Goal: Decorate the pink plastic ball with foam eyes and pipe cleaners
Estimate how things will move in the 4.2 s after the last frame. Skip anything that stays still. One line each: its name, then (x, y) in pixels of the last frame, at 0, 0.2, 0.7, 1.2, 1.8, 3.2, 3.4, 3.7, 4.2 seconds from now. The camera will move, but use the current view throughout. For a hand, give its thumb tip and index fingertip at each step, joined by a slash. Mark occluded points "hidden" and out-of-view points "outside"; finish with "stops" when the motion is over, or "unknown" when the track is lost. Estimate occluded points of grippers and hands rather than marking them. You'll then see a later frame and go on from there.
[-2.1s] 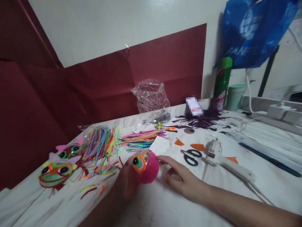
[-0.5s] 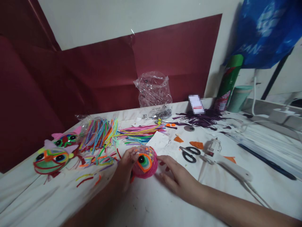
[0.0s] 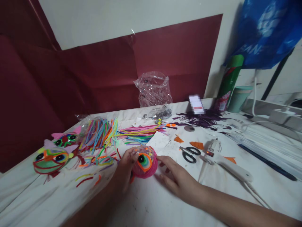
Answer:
pink plastic ball: (144, 162) (145, 162) (145, 162) (145, 162) (144, 162) (145, 162) (146, 163) (147, 163) (151, 162)
right hand: (162, 176)/(155, 158) (162, 176)/(155, 158) (162, 177)/(155, 158) (162, 177)/(155, 158) (162, 177)/(155, 158) (162, 177)/(156, 158) (162, 176)/(156, 158) (160, 175)/(156, 156) (162, 169)/(160, 151)

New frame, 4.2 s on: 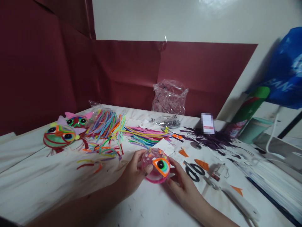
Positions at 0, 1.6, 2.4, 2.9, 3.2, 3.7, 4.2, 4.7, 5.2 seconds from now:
pink plastic ball: (156, 166) (155, 165) (157, 167) (158, 167) (158, 165) (164, 168) stops
left hand: (153, 165)/(149, 152) (152, 160)/(148, 152) (153, 164)/(148, 154) (148, 158)/(151, 153) (147, 155)/(148, 154) (154, 171)/(153, 156) (107, 125)/(108, 133) (129, 179)/(129, 176) (123, 184)/(127, 174)
right hand: (165, 176)/(166, 158) (166, 177)/(165, 158) (162, 181)/(166, 157) (163, 178)/(164, 157) (167, 172)/(164, 155) (164, 183)/(169, 153) (167, 180)/(170, 155) (166, 180)/(170, 154) (171, 171)/(174, 150)

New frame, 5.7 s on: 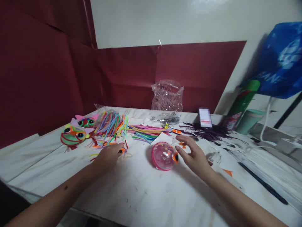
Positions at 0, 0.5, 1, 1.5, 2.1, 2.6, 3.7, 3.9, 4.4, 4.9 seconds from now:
orange and green foam eye: (122, 151) (158, 152) (146, 150) (152, 149) (161, 147) (159, 146) (160, 149) (162, 147) (154, 144) (150, 142)
left hand: (121, 155)/(124, 155) (158, 148)/(158, 139) (154, 140)/(156, 140) (143, 133)/(146, 137) (158, 144)/(158, 148) (154, 138)/(155, 144) (164, 152)/(167, 144) (163, 150)/(166, 144) (154, 145)/(155, 141) (150, 144)/(150, 138)
right hand: (176, 146)/(175, 140) (165, 152)/(160, 148) (164, 151)/(163, 152) (147, 176)/(143, 176) (160, 151)/(160, 153) (164, 143)/(162, 142) (168, 145)/(166, 146) (177, 142)/(175, 140) (170, 157)/(169, 143) (170, 158)/(170, 144)

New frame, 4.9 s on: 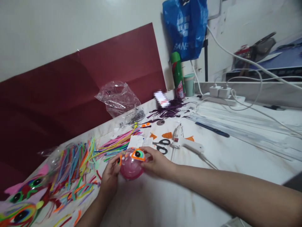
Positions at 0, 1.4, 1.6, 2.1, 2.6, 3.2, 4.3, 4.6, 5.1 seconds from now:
pink plastic ball: (132, 164) (134, 168) (135, 169) (138, 171) (138, 172) (138, 165) (135, 171) stops
orange and green foam eye: (119, 161) (125, 163) (126, 164) (131, 165) (132, 165) (137, 162) (132, 170) (129, 173) (132, 173)
left hand: (119, 164)/(119, 155) (128, 165)/(128, 155) (130, 166)/(129, 155) (130, 171)/(130, 158) (129, 170)/(130, 158) (147, 181)/(129, 154) (144, 183)/(131, 156) (136, 178)/(131, 157) (132, 174)/(131, 156)
right hand: (142, 165)/(137, 150) (137, 171)/(126, 158) (137, 170)/(128, 160) (140, 167)/(132, 161) (140, 168)/(134, 161) (142, 168)/(139, 162) (136, 174)/(130, 172) (135, 178)/(128, 174) (138, 174)/(130, 158)

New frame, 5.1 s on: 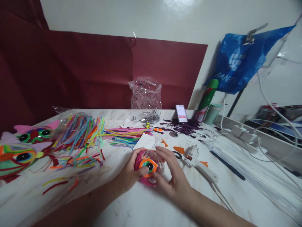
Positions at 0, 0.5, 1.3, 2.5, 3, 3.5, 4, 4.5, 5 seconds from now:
pink plastic ball: (149, 168) (145, 164) (145, 163) (144, 163) (145, 164) stops
orange and green foam eye: (149, 166) (136, 160) (135, 157) (130, 153) (134, 155) (135, 155) (137, 157) stops
left hand: (148, 168)/(146, 150) (139, 160)/(142, 148) (139, 155)/(143, 147) (132, 152)/(138, 144) (136, 154)/(142, 146) (136, 156)/(141, 148) (136, 158)/(144, 150) (138, 160)/(145, 150) (138, 161)/(145, 151)
right hand: (156, 170)/(155, 152) (154, 174)/(155, 149) (155, 167)/(155, 148) (158, 161)/(154, 151) (154, 170)/(151, 149) stops

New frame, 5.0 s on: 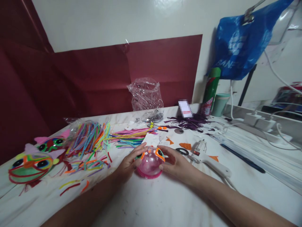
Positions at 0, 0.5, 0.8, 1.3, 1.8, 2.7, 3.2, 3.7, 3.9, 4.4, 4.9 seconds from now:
pink plastic ball: (150, 163) (149, 162) (149, 163) (147, 172) (144, 175) (146, 165) (148, 166) stops
orange and green foam eye: (141, 156) (140, 155) (140, 155) (139, 160) (139, 161) (143, 155) (147, 156) (147, 157) (148, 158) (151, 160) (150, 161)
left hand: (141, 160)/(147, 149) (141, 159)/(148, 150) (142, 160)/(148, 151) (143, 164)/(150, 153) (143, 165)/(151, 153) (146, 173)/(146, 147) (138, 154)/(146, 149) (143, 156)/(147, 150) (143, 157)/(147, 151) (148, 174)/(150, 151) (150, 165)/(148, 151)
right hand: (158, 166)/(155, 149) (158, 166)/(155, 149) (157, 167)/(155, 147) (151, 173)/(143, 161) (148, 173)/(141, 162) (151, 168)/(144, 157) (154, 168)/(148, 158) (154, 170)/(147, 159) (154, 170)/(146, 159) (155, 167)/(150, 161) (153, 168)/(148, 163)

